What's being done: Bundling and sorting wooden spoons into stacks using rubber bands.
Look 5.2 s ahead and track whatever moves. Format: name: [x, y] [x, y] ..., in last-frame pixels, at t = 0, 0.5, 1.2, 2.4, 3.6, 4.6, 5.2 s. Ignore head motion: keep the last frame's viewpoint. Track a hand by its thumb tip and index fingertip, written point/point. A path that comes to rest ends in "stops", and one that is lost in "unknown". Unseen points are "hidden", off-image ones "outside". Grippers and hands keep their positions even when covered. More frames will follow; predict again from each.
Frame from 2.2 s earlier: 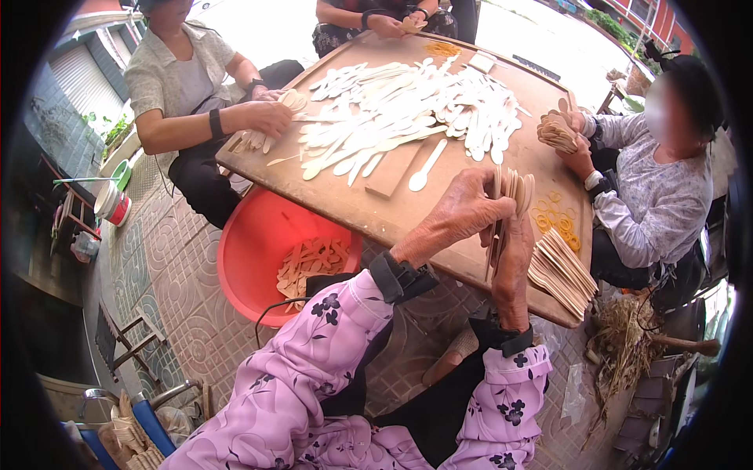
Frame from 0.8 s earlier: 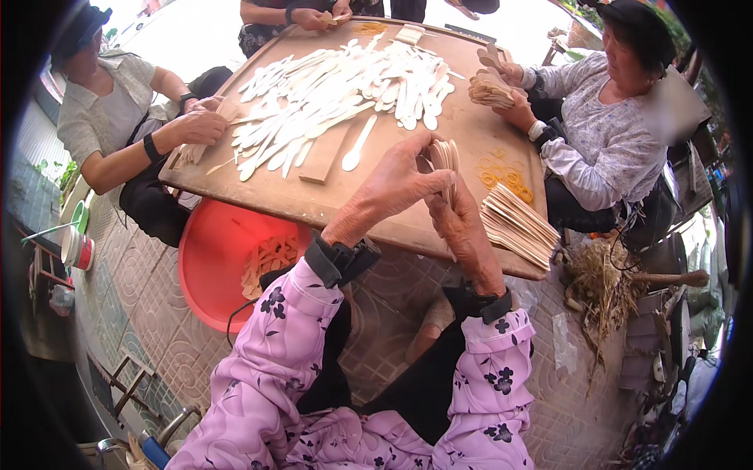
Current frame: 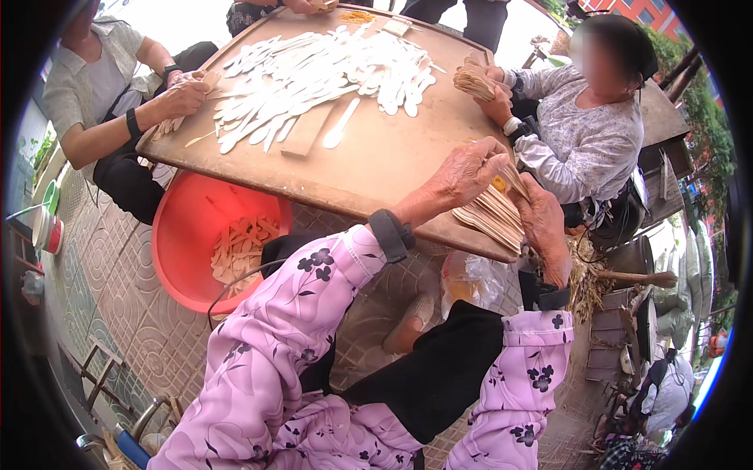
left hand: [506, 157]/[498, 162] [463, 185]/[468, 175] [477, 222]/[480, 179] [472, 220]/[480, 187] [461, 236]/[484, 177] [466, 197]/[463, 193] [457, 212]/[460, 192]
right hand: [511, 191]/[515, 186] [506, 188]/[513, 186] [502, 194]/[507, 187] [504, 195]/[501, 192] [496, 204]/[498, 195] [490, 218]/[498, 192] [491, 215]/[499, 188]

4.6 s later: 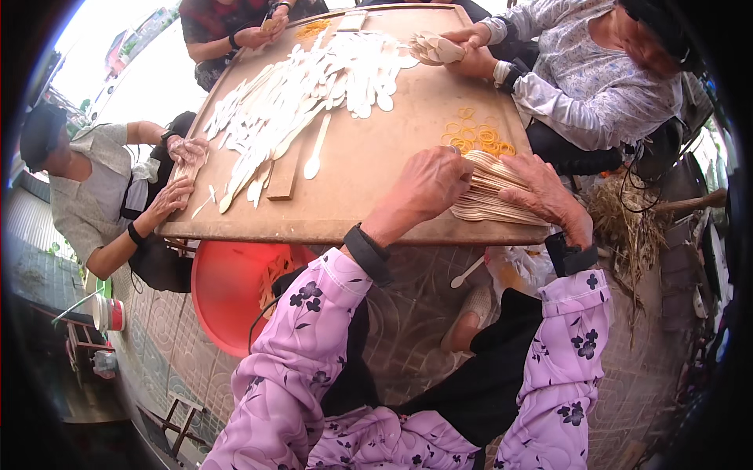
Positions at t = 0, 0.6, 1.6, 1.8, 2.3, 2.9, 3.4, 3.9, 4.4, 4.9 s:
large stack of wooden spoons: [494, 189] [489, 189] [495, 188] [493, 188] [493, 183] [493, 184] [494, 184] [498, 182] [464, 183] [423, 172]
left hand: [465, 184]/[460, 180] [457, 205]/[453, 182] [461, 209]/[463, 197] [463, 199]/[463, 191] [464, 194]/[464, 171] [469, 199]/[480, 148] [468, 196]/[477, 158] [463, 193]/[471, 153] [438, 195]/[443, 159] [405, 193]/[405, 154]
right hand: [503, 196]/[507, 161] [504, 193]/[507, 156] [503, 193]/[504, 157] [500, 194]/[503, 158] [504, 213]/[506, 157] [506, 211]/[501, 160] [509, 211]/[510, 162] [510, 202]/[538, 159] [499, 189]/[507, 161] [430, 188]/[440, 148]

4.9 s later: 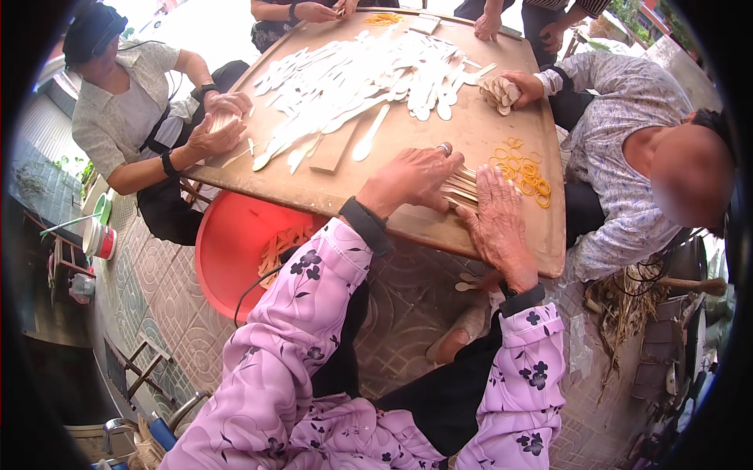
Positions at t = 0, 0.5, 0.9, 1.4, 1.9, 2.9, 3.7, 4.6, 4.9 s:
large stack of wooden spoons: [464, 188] [464, 192] [479, 199] [467, 189] [464, 191] [458, 189] [471, 201] [464, 188] [464, 186]
left hand: [441, 203]/[451, 167] [444, 207]/[456, 168] [446, 208]/[456, 168] [450, 211]/[453, 162] [452, 219]/[459, 163] [457, 230]/[458, 145] [477, 207]/[465, 158] [439, 124]/[443, 124] [422, 179]/[437, 167]
right hand: [466, 205]/[485, 170] [475, 206]/[492, 175] [511, 194]/[512, 179] [459, 209]/[482, 169] [456, 212]/[478, 172] [462, 213]/[478, 169] [468, 214]/[483, 178] stops

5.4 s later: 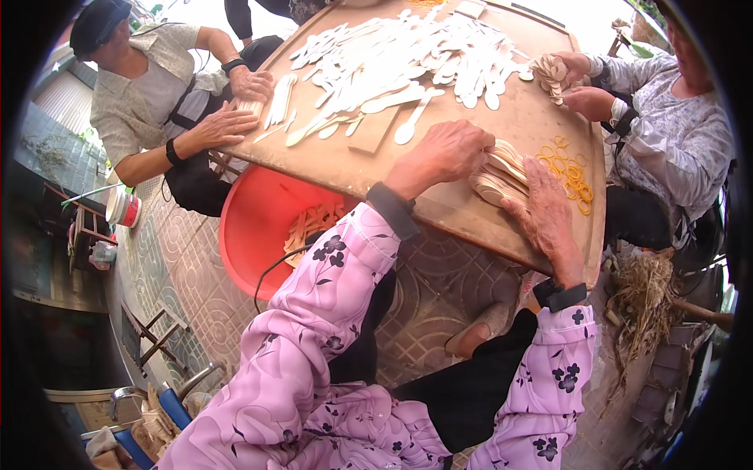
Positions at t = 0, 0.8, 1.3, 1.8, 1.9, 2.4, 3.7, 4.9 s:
left hand: [481, 158]/[482, 152] [492, 159]/[489, 148] [467, 156]/[468, 148] [475, 160]/[476, 153] [475, 164]/[478, 158] [479, 165]/[482, 162] [488, 163]/[468, 160] [519, 197]/[506, 129]

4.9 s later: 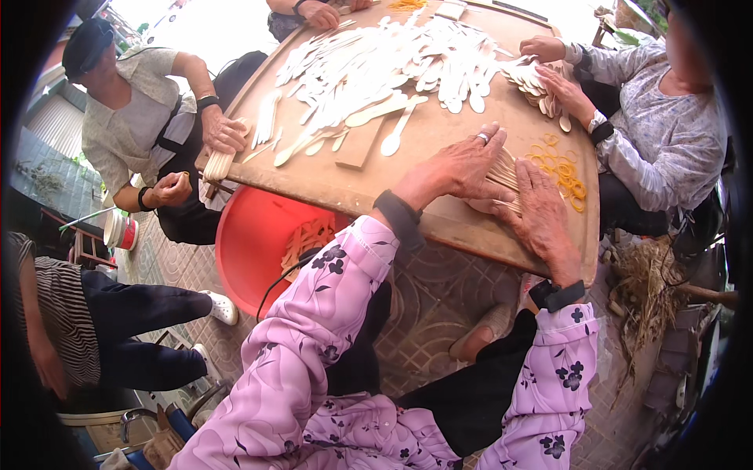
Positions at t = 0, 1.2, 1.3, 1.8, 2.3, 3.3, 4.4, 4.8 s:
large stack of wooden spoons: [504, 180] [504, 186] [505, 187] [513, 185] [518, 191] [502, 189] stops
left hand: [512, 201]/[494, 132] [482, 205]/[500, 158] [483, 205]/[501, 158] [496, 208]/[504, 152] [489, 207]/[500, 155] [475, 214]/[487, 151] stops
right hand: [495, 207]/[524, 162] [497, 205]/[522, 163] [497, 206]/[523, 164] [515, 195]/[539, 161] [603, 181]/[585, 172] [551, 168]/[547, 158] [531, 192]/[545, 169] [525, 180]/[550, 153]

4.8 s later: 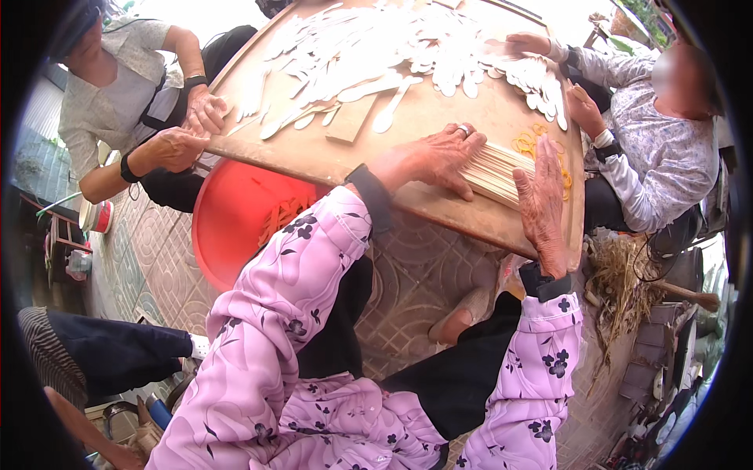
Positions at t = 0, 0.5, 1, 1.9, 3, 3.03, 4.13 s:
large stack of wooden spoons: [493, 173] [494, 167] [484, 169] [486, 167] hidden hidden [469, 161]
left hand: [466, 197]/[481, 139] [475, 200]/[484, 143] [462, 197]/[476, 134] [465, 197]/[476, 138] [429, 133]/[425, 133] [428, 135]/[425, 136] [427, 131]/[427, 128]
right hand: [517, 167]/[542, 144] [507, 181]/[532, 152] [485, 190]/[517, 157] [481, 185]/[517, 146] unknown

